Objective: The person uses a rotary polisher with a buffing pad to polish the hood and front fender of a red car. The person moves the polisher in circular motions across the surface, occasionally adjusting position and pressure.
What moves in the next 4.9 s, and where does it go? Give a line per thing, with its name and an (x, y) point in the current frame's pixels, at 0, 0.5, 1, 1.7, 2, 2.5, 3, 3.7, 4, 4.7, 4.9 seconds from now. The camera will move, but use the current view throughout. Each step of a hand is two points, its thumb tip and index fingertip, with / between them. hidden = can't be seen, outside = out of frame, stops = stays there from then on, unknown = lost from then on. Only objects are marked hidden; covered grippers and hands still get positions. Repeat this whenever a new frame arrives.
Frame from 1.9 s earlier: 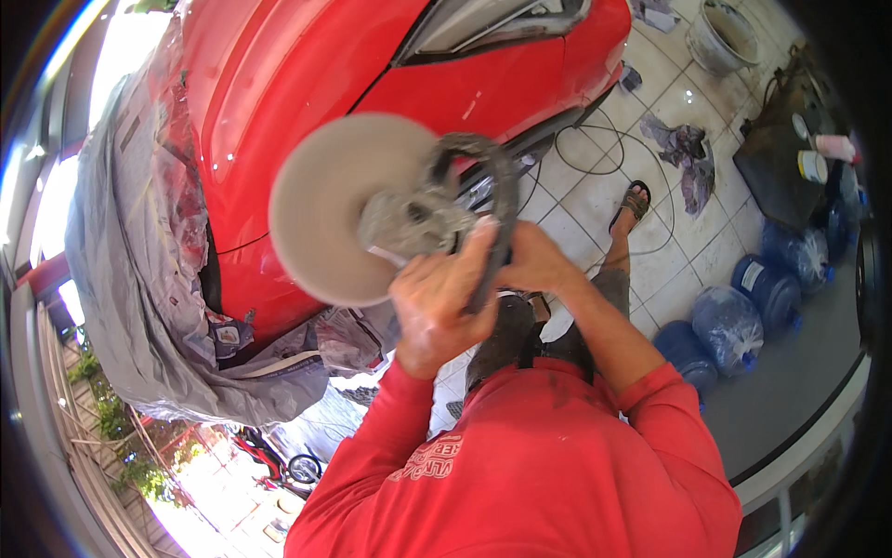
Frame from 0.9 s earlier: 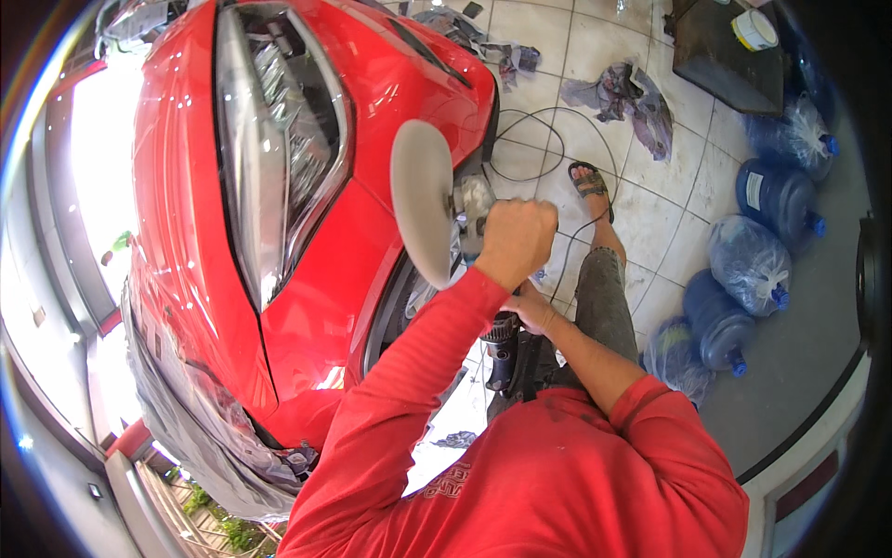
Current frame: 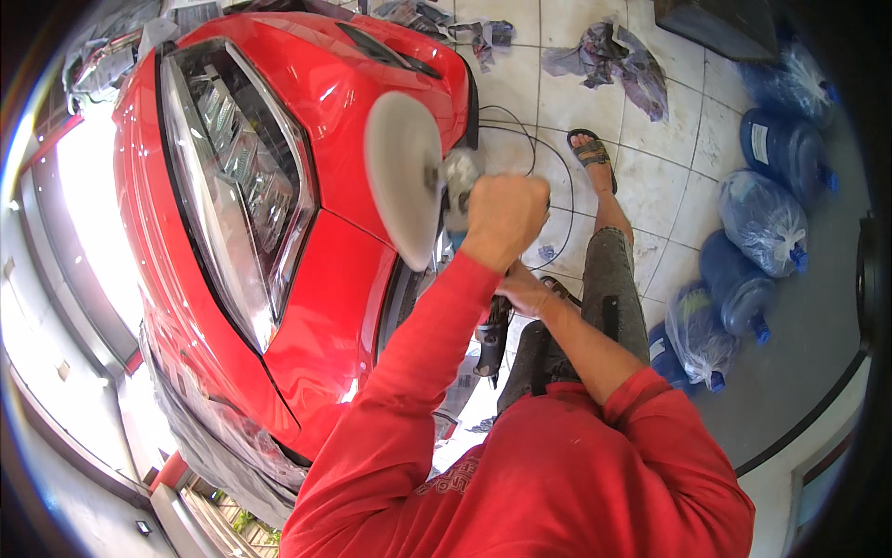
rotary polisher with buffing pad: (461, 193) (479, 163) (448, 200) (375, 165) (409, 257) (394, 165) (423, 294) (417, 46) (429, 123) outside outside
left hand: (543, 214)/(528, 200) (552, 183)/(540, 164) (517, 236)/(513, 222) (484, 175)/(469, 166) (489, 282)/(482, 277) (493, 179)/(479, 162) (500, 307)/(477, 264) (491, 14)/outside (482, 88)/(385, 63) outside outside
right hand: (475, 288)/(471, 262) (493, 241)/(486, 239) (461, 307)/(463, 266) (431, 284)/(427, 234) (450, 359)/(440, 312) (465, 277)/(453, 239) (499, 341)/(480, 305) (585, 78)/(546, 19) (590, 79)/(522, 33) outside outside

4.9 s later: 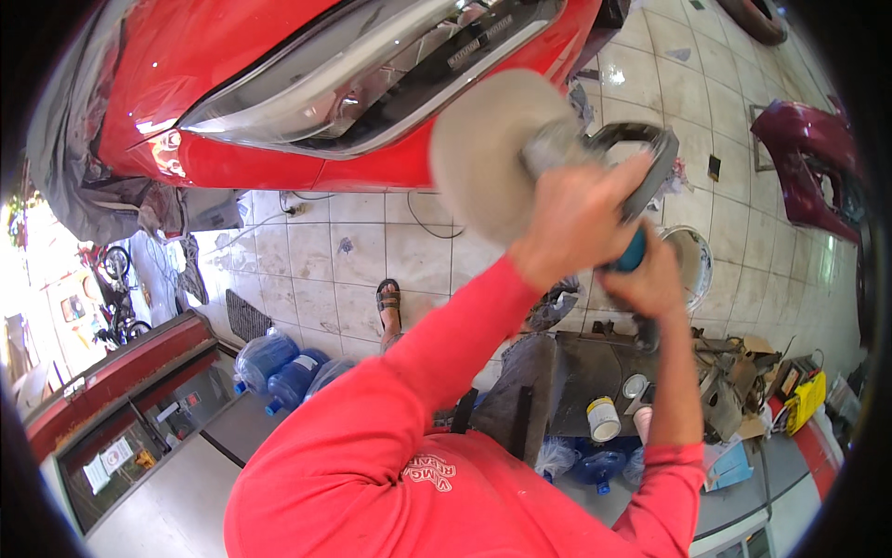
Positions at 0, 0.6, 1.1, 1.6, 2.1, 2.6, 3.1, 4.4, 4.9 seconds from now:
rotary polisher with buffing pad: (564, 156) (407, 247) (382, 260) (387, 254) (295, 237) (363, 224) (384, 224) (323, 231) (426, 210)
left hand: (627, 208)/(646, 157) (441, 317)/(442, 265) (402, 319)/(398, 278) (411, 307)/(406, 289) (316, 302)/(316, 290) (394, 293)/(381, 284) (410, 287)/(397, 282) (356, 281)/(339, 276) (431, 293)/(420, 285)
right hand: (598, 277)/(627, 224) (465, 337)/(491, 283) (431, 331)/(458, 286) (438, 272)/(453, 243) (335, 272)/(350, 232) (375, 259)/(392, 223) (405, 267)/(410, 245) (366, 274)/(375, 231) (419, 259)/(431, 230)

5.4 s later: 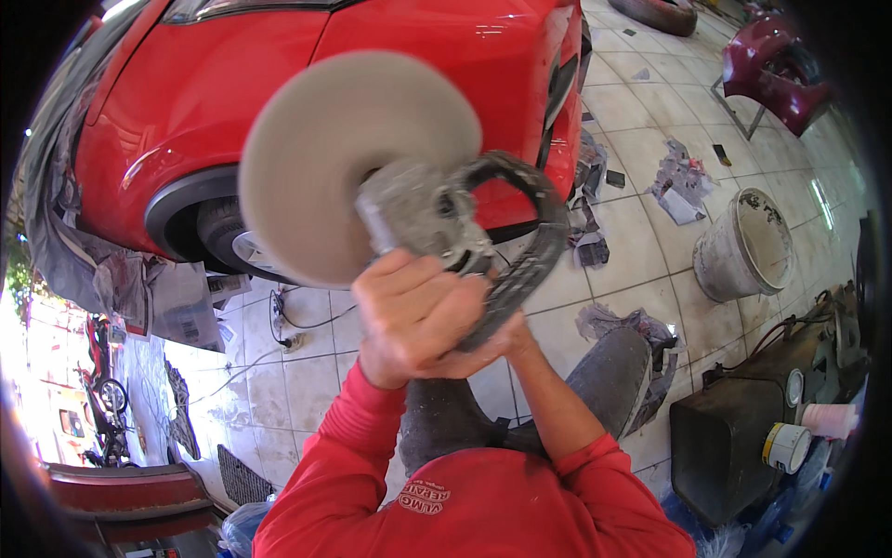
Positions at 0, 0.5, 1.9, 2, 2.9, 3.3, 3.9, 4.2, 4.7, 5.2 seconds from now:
rotary polisher with buffing pad: (418, 212) (386, 218) (475, 273) (469, 276) (397, 263) (436, 271) (485, 212) (409, 217) (532, 236) (362, 179)
left hand: (500, 315)/(475, 293) (483, 299)/(445, 289) (538, 340)/(522, 333) (535, 340)/(519, 335) (492, 324)/(467, 310) (511, 336)/(486, 317) (555, 314)/(543, 294) (511, 302)/(496, 279) (595, 299)/(587, 290) (420, 228)/(362, 195)
right hand: (452, 311)/(457, 284) (440, 319)/(442, 284) (464, 340)/(470, 326) (461, 341)/(467, 326) (453, 327)/(452, 313) (473, 340)/(478, 321) (486, 301)/(489, 285) (452, 295)/(450, 269) (507, 310)/(503, 283) (419, 300)/(439, 239)

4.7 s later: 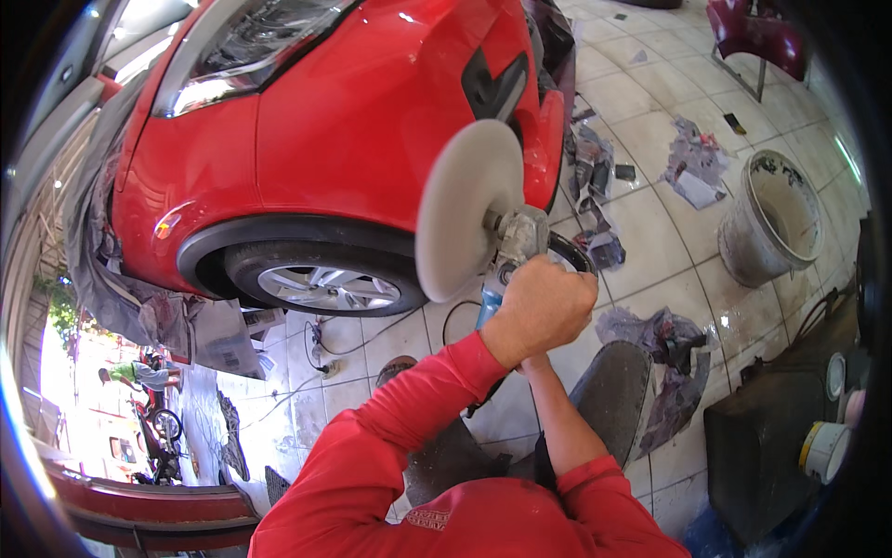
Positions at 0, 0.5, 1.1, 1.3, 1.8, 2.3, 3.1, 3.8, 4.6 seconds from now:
rotary polisher with buffing pad: (516, 244) (300, 218) (299, 206) (350, 184) (224, 207) (232, 229) (233, 228) (232, 150) (219, 150)
left hand: (585, 303)/(574, 294) (317, 252)/(269, 235) (314, 277)/(267, 247) (377, 280)/(329, 255) (213, 277)/(193, 261) (189, 173)/(188, 158) (184, 156)/(181, 154) (147, 224)/(138, 197) (119, 196)/(104, 177)
right hand: (498, 321)/(501, 294) (369, 312)/(406, 257) (363, 311)/(401, 259) (421, 304)/(445, 257) (297, 291)/(329, 249) (256, 258)/(310, 242) (272, 228)/(303, 221) (277, 277)/(305, 240) (268, 275)/(290, 264)

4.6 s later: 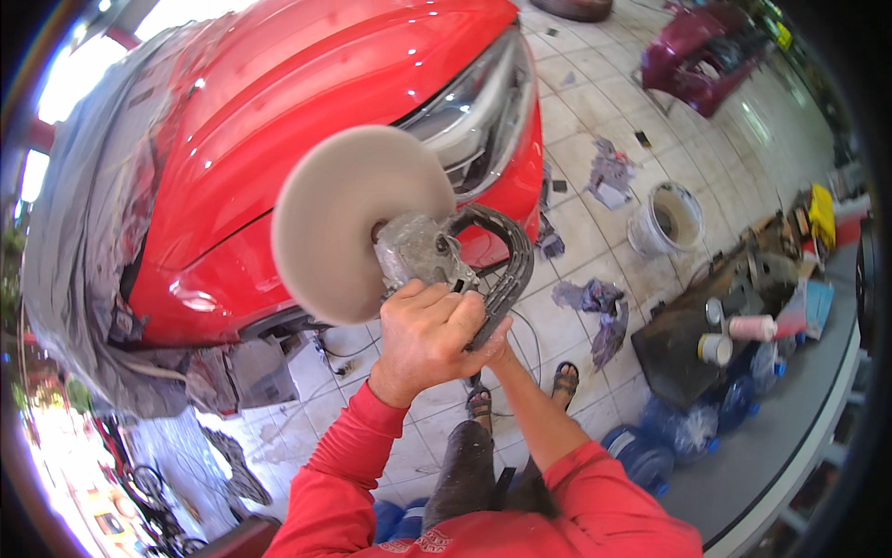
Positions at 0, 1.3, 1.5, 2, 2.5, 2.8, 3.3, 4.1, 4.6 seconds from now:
rotary polisher with buffing pad: (421, 254) (522, 362) (545, 388) (642, 345) (618, 271) (549, 196) (484, 157) (288, 60) (324, 31)
left hand: (497, 322)/(474, 314) (575, 401)/(550, 384) (594, 426)/(576, 410) (714, 386)/(694, 370) (731, 311)/(693, 299) (676, 217)/(620, 211) (583, 123)/(516, 131) (256, 11)/(258, 28) outside
right hand: (448, 324)/(449, 313) (554, 470)/(561, 452) (557, 488)/(562, 466) (625, 467)/(618, 452) (666, 410)/(657, 390) (644, 376)/(640, 359) (621, 328)/(620, 317) (423, 162)/(451, 58) (405, 125)/(430, 44)

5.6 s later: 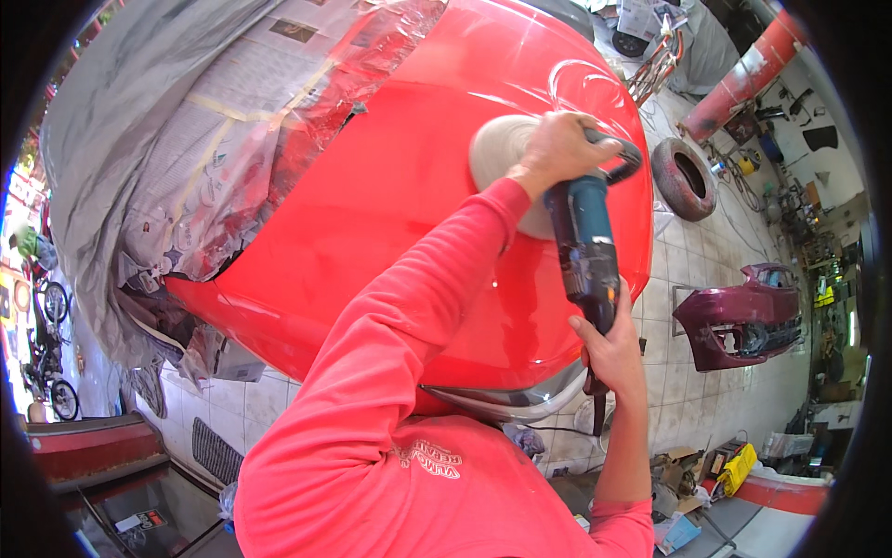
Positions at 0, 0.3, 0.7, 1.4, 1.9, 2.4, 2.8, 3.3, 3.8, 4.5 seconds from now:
rotary polisher with buffing pad: (571, 199) (516, 150) (617, 165) (532, 73) (482, 52) (625, 121) (626, 121) (481, 46) (557, 71) (643, 129)
left hand: (621, 151)/(593, 134) (540, 85)/(513, 86) (624, 127)/(604, 95) (361, 214)/(345, 177) (338, 272)/(296, 241) (341, 268)/(302, 237) (351, 271)/(308, 236) stops
right hand: (574, 320)/(615, 275) (540, 267)/(577, 214) (614, 255)/(637, 221) (554, 146)/(572, 118) (512, 119)/(538, 86) (635, 189)/(643, 176) (633, 188)/(643, 175) (507, 107)/(520, 85) (571, 137)/(585, 118) (645, 191)/(653, 183)

